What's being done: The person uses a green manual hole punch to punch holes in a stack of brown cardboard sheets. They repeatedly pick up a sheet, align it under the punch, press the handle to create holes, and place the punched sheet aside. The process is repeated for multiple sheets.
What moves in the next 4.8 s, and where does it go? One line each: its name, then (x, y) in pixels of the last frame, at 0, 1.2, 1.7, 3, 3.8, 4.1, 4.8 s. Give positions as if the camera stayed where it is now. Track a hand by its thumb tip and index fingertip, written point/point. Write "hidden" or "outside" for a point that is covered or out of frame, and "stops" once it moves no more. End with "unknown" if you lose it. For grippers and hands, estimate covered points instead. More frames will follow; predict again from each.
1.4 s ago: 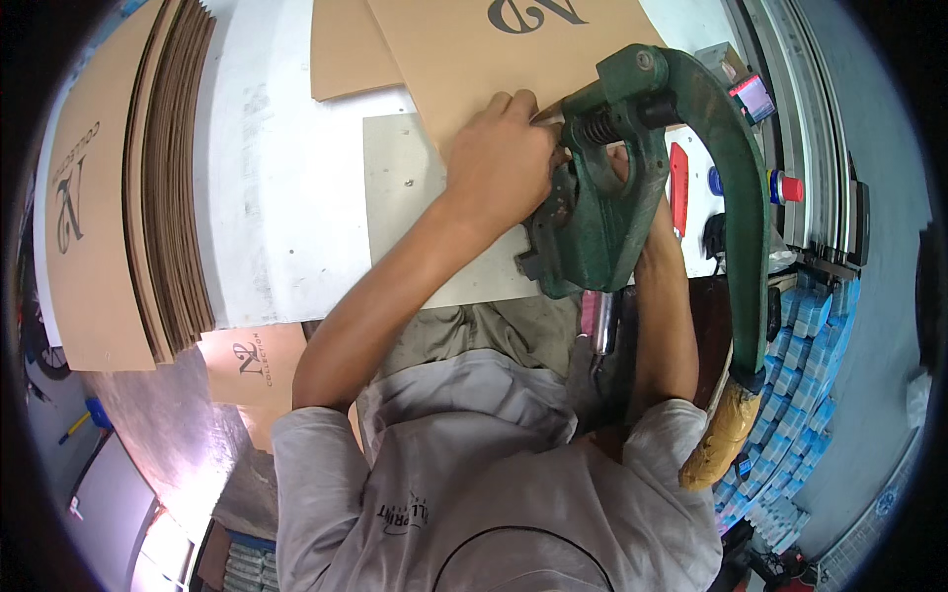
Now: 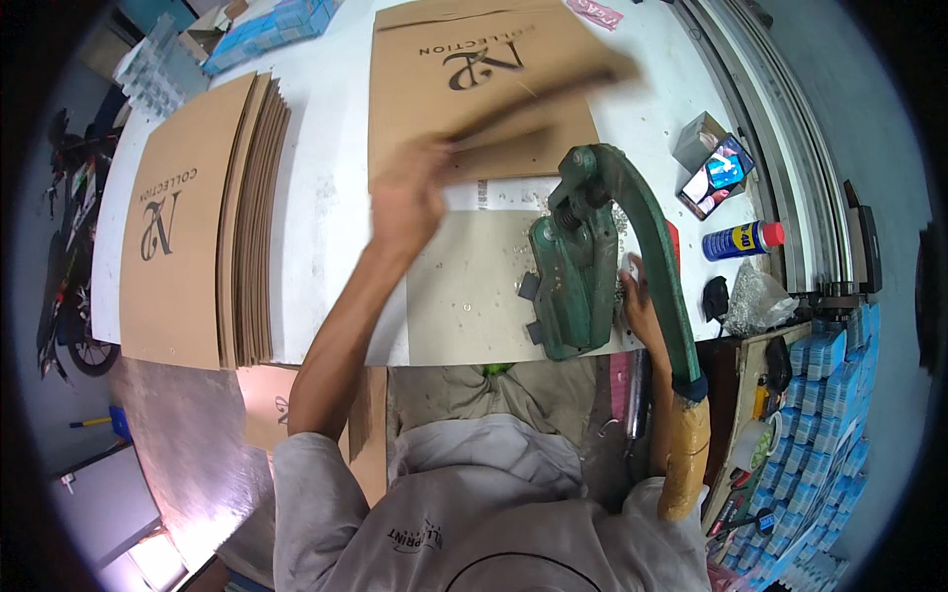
brown printed cardboard sheet: (526, 92) (186, 224) stops
brown printed cardboard sheet: (467, 67) (467, 67) (488, 85) (473, 160) (478, 144) (468, 142) (486, 111)
left hand: (426, 166)/(440, 153) (430, 229)/(417, 203) (481, 169)/(481, 146) (547, 240)/(540, 220) (532, 225)/(545, 204) (470, 239)/(480, 203) (449, 214)/(499, 183)
right hand: (624, 282)/(630, 259) (569, 233)/(571, 215) (584, 237)/(587, 209) (634, 240)/(633, 232) (640, 272)/(643, 259) (633, 262)/(632, 252) (569, 241)/(568, 221)

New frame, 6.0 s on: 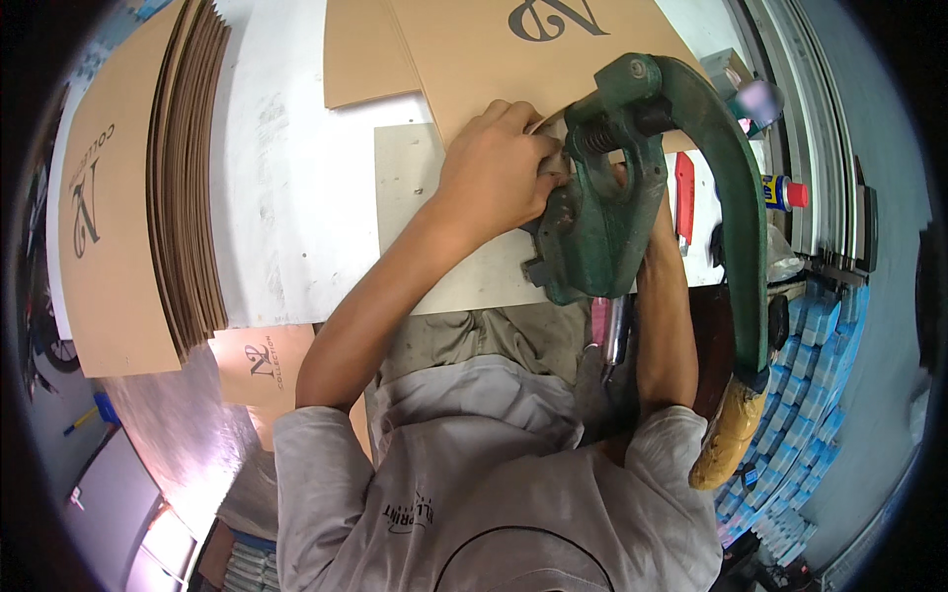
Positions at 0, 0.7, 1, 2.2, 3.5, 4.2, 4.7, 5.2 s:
brown printed cardboard sheet: (533, 44) (515, 54) (522, 44) outside (472, 49) (455, 5) stops
left hand: (546, 166)/(553, 144) (558, 167)/(554, 141) (541, 154)/(549, 134) (452, 81)/(455, 43) (558, 170)/(552, 148) (493, 163)/(511, 127) (455, 143)/(500, 105) (450, 139)/(475, 112)
right hand: (601, 163)/(593, 159) (605, 368)/(623, 289) (817, 291)/(793, 200) (586, 159)/(585, 141) (573, 398)/(559, 317) (631, 203)/(633, 199) (573, 157)/(580, 134) (571, 163)/(575, 144)

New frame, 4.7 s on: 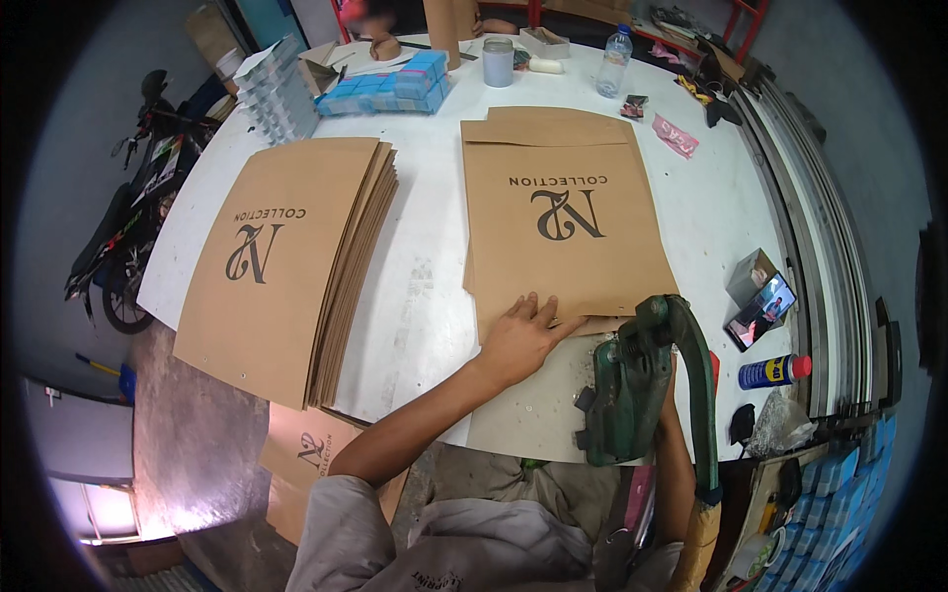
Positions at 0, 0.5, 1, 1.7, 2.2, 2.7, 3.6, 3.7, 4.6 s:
brown printed cardboard sheet: (560, 219) (561, 221) (594, 241) (601, 263) (609, 226) (258, 227) (289, 257) stops
brown printed cardboard sheet: (490, 253) (490, 253) (490, 253) (490, 253) (490, 253) (490, 253) (561, 208) (567, 220) (563, 278)
left hand: (544, 337)/(580, 313) (541, 333)/(562, 316) (592, 340)/(607, 329) (612, 366)/(609, 351) (549, 283)/(554, 270) (205, 356)/(210, 340) (570, 284)/(583, 267) (570, 292)/(591, 279) (614, 364)/(615, 343)
right hand: (626, 357)/(634, 340) (624, 362)/(629, 348) (647, 339)/(639, 326) (602, 519)/(609, 453) (682, 398)/(681, 384) (650, 365)/(648, 353) (656, 353)/(653, 351) (656, 346)/(651, 346) (633, 491)/(653, 431)

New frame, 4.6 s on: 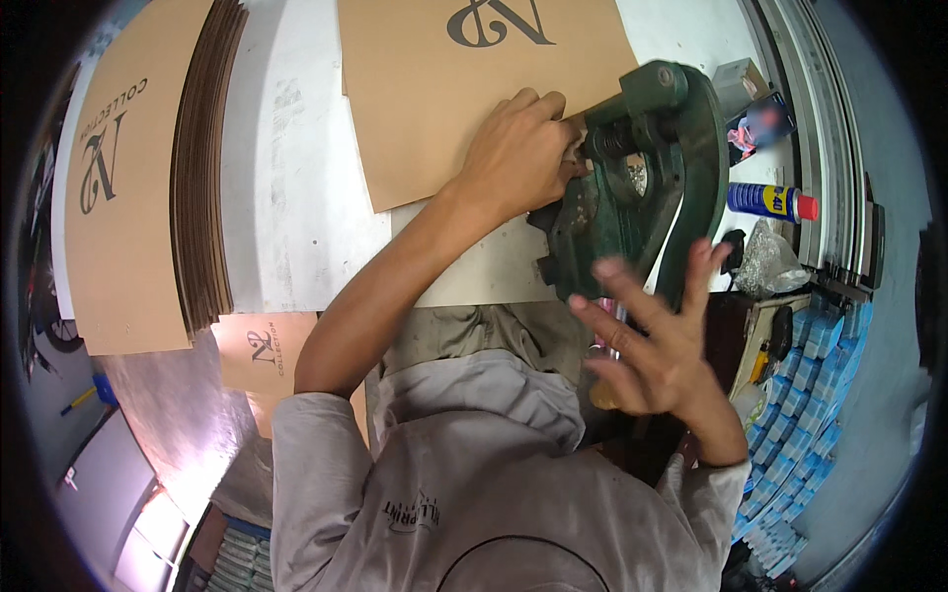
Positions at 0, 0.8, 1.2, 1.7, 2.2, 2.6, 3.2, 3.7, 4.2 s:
brown printed cardboard sheet: (481, 56) (468, 38) (478, 32) (529, 41) (532, 63) (553, 28) (455, 40) (452, 27) (471, 56)
left hand: (572, 164)/(570, 136) (432, 144)/(464, 104) (452, 120)/(483, 94) (551, 158)/(563, 133) (568, 167)/(564, 142) (487, 64)/(488, 51) (508, 131)/(500, 132) (456, 99)/(468, 85) (550, 148)/(560, 125)
right hand: (642, 365)/(662, 272) (653, 200)/(651, 196) (580, 163)/(584, 144) (630, 144)/(615, 141) (621, 350)/(665, 276) (694, 203)/(695, 172) (632, 204)/(639, 178) (594, 168)/(593, 143) (621, 147)/(607, 145)

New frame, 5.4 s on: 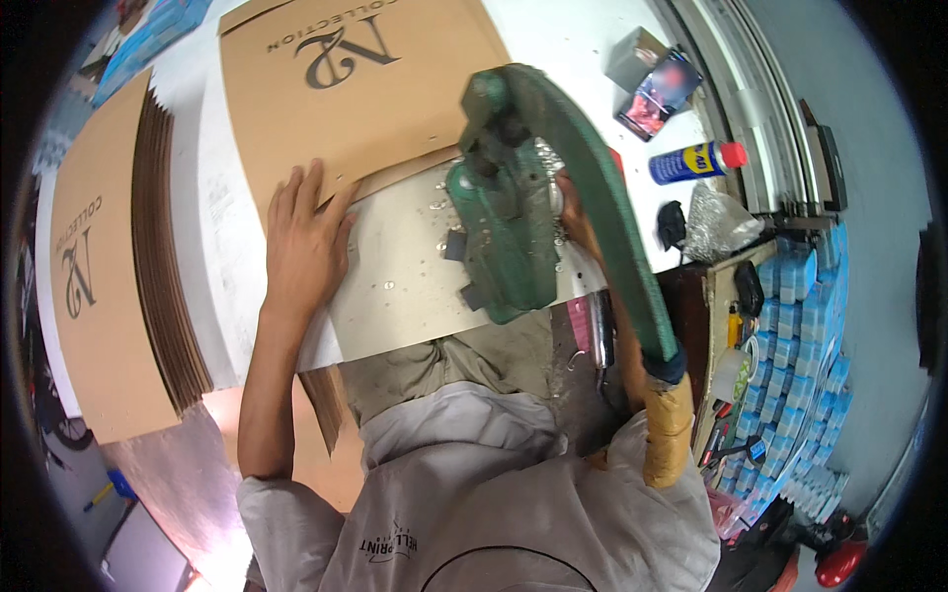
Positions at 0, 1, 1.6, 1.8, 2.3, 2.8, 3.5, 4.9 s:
brown printed cardboard sheet: (355, 77) (427, 80) (430, 101) (439, 91) (125, 77) (94, 259) stops
brown printed cardboard sheet: (281, 136) (281, 136) (281, 136) (281, 136) (281, 136) (281, 136) (379, 37) (378, 63)
green manual hole punch with lever: (515, 200) (515, 200) (499, 205) (470, 220) (523, 202) stops
left hand: (333, 221)/(350, 182) (447, 186)/(457, 161) (478, 196)/(473, 165) (471, 193)/(472, 163) (94, 257)/(98, 238) (131, 421)/(130, 417) (417, 126)/(410, 86) (409, 140)/(440, 119)
right hand: (565, 185)/(565, 176) (534, 161)/(520, 154) (618, 358)/(631, 272) (594, 454)/(594, 339) (558, 219)/(548, 201) (576, 202)/(578, 196) (517, 185)/(511, 169) (518, 165)/(516, 148)

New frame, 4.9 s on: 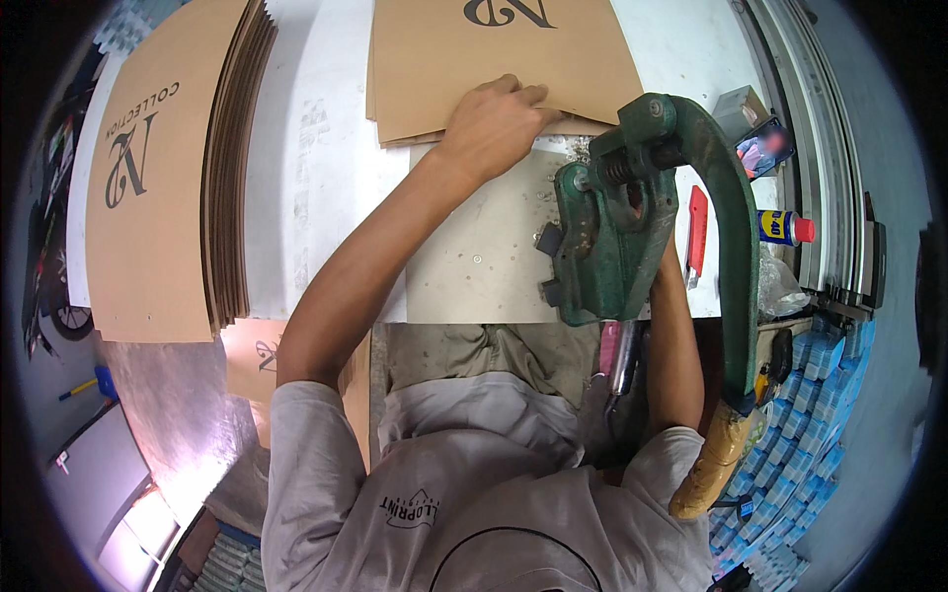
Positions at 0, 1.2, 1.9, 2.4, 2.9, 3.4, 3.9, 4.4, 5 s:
brown printed cardboard sheet: (501, 41) (498, 80) (503, 89) (495, 58) (505, 47) (482, 39) (500, 46) (562, 73) (568, 87)
left hand: (518, 124)/(550, 113) (573, 197)/(571, 175) (579, 194)/(574, 170) (557, 160)/(570, 144) (452, 179)/(464, 155) (407, 176)/(459, 135) (442, 152)/(482, 124) (547, 183)/(565, 162) (579, 195)/(575, 174)
right hand: (612, 178)/(612, 160) (629, 194)/(617, 195) (684, 375)/(697, 296) (686, 243)/(690, 227) (648, 242)/(648, 236) (634, 202)/(631, 198) (593, 192)/(593, 177) (631, 180)/(622, 173) (643, 367)/(683, 269)

